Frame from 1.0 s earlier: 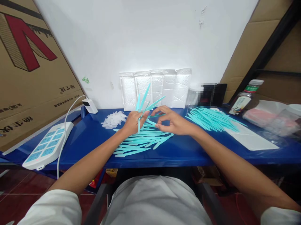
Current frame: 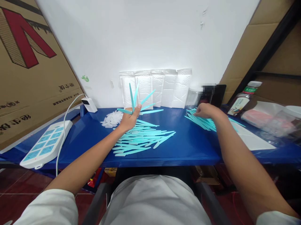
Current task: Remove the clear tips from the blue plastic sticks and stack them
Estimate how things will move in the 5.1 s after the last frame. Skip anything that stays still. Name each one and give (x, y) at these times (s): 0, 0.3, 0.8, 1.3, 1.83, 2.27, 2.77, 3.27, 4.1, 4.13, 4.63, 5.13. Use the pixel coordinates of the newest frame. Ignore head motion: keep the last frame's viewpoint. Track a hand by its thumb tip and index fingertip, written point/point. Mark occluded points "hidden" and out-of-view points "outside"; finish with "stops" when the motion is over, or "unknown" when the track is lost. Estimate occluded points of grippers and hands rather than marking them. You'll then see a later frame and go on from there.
bunch of blue plastic sticks: (137, 103) (143, 107) (138, 104) (133, 102) (135, 103) (129, 99) (141, 107) (144, 108) (145, 109) (145, 109) (136, 103) (146, 108)
blue plastic stick: (152, 111) (156, 117) (167, 114) hidden hidden hidden hidden hidden hidden hidden hidden hidden
blue plastic stick: hidden hidden hidden hidden (147, 123) (176, 111) hidden hidden hidden hidden hidden hidden
blue plastic stick: hidden hidden hidden hidden hidden hidden (155, 113) (159, 114) (159, 121) (159, 121) (180, 114) hidden
left hand: (141, 105)/(134, 118) (147, 110)/(138, 121) unknown

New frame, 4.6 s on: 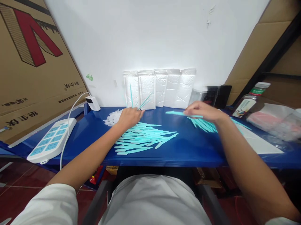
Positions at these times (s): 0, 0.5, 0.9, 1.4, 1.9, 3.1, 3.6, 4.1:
bunch of blue plastic sticks: (139, 103) (148, 108) (151, 109) (149, 111) (148, 110) (153, 113) (151, 111) (152, 111)
blue plastic stick: hidden (159, 112) (164, 113) (198, 95) hidden hidden hidden hidden
blue plastic stick: hidden (146, 102) (150, 106) (148, 106) (146, 105) (155, 109) stops
left hand: (145, 111)/(139, 116) (156, 122)/(148, 123) (159, 127)/(150, 128) (157, 124)/(148, 127) (157, 123)/(148, 127) (161, 136)/(156, 135) (158, 134)/(153, 134) (160, 134)/(153, 133)
right hand: (182, 113)/(196, 118) (190, 108)/(198, 112) (166, 116)/(162, 113) (195, 91)/(197, 98) (198, 112)/(201, 113) (169, 110)/(164, 114) (175, 112)/(174, 112) (199, 113)/(199, 112)

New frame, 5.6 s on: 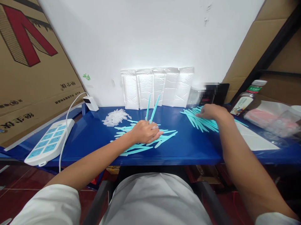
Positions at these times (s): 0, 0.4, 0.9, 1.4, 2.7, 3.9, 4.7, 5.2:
bunch of blue plastic sticks: (151, 111) (151, 111) (152, 112) (160, 119) (147, 113) (154, 116) hidden hidden
blue plastic stick: (155, 109) (154, 108) (156, 110) (163, 119) (173, 117) hidden hidden hidden
left hand: (161, 133)/(153, 133) (160, 133)/(154, 133) (162, 135)/(154, 135) (167, 144)/(157, 143) (162, 130)/(153, 132) (167, 141)/(156, 139) (167, 144)/(156, 142) (150, 113)/(142, 123)
right hand: (194, 116)/(200, 117) (187, 119)/(194, 120) (187, 113)/(196, 117) (166, 113)/(163, 117) (174, 119)/(168, 118) (173, 110)/(170, 112) (183, 96)/(181, 100) (192, 117)/(192, 114)

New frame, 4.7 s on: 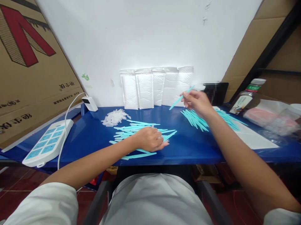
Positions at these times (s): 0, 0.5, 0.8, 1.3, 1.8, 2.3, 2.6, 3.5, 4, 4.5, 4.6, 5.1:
left hand: (166, 144)/(156, 142) (149, 113)/(141, 122) (134, 108)/(127, 115) (124, 108)/(117, 110) (122, 109)/(116, 109) (123, 109)/(118, 112) (123, 109)/(119, 111) (124, 108)/(119, 112) (123, 108)/(119, 112) (123, 108)/(119, 112) (123, 108)/(119, 112) (122, 104)/(120, 107)
right hand: (182, 95)/(181, 99) (192, 116)/(192, 113) (188, 118)/(192, 116) (188, 106)/(193, 110) stops

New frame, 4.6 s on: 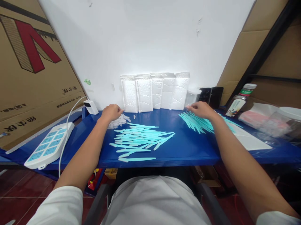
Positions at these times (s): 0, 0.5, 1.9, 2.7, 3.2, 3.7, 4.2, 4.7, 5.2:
pile of clear plastic tips: (117, 121) (117, 121) (117, 121) (117, 121) (117, 121) (117, 121) (117, 121) (117, 121) (111, 121)
left hand: (124, 111)/(119, 115) (122, 107)/(121, 110) (123, 108)/(120, 112) (123, 109)/(120, 112) (136, 115)/(137, 114) (130, 114)/(129, 115) (128, 114)/(129, 111) (128, 114)/(128, 115) (127, 114)/(125, 114)

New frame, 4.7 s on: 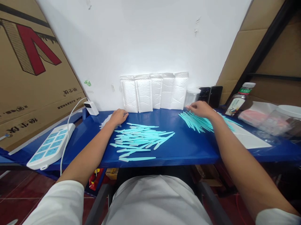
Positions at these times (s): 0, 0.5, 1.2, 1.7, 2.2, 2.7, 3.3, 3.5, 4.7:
pile of blue sticks with clear tips: (141, 140) (141, 140) (141, 140) (141, 140) (141, 140) (141, 140) (142, 138) (145, 131) (149, 124)
pile of clear plastic tips: (109, 121) (111, 121) (113, 122) (114, 119) (116, 119) (115, 119) (112, 119) stops
left hand: (128, 114)/(128, 115) (127, 114)/(125, 114) (129, 111)/(126, 112) (119, 120)/(116, 112) (124, 122)/(122, 114) (124, 115)/(122, 108) (142, 160)/(143, 128) (149, 144)/(148, 122) (153, 125)/(148, 113)
right hand: (185, 107)/(191, 112) (186, 107)/(191, 112) (186, 108)/(191, 112) (186, 108)/(191, 112) (186, 107)/(191, 112) (178, 107)/(181, 112) (149, 155)/(142, 128) (150, 134)/(147, 121) (150, 133)/(149, 121)

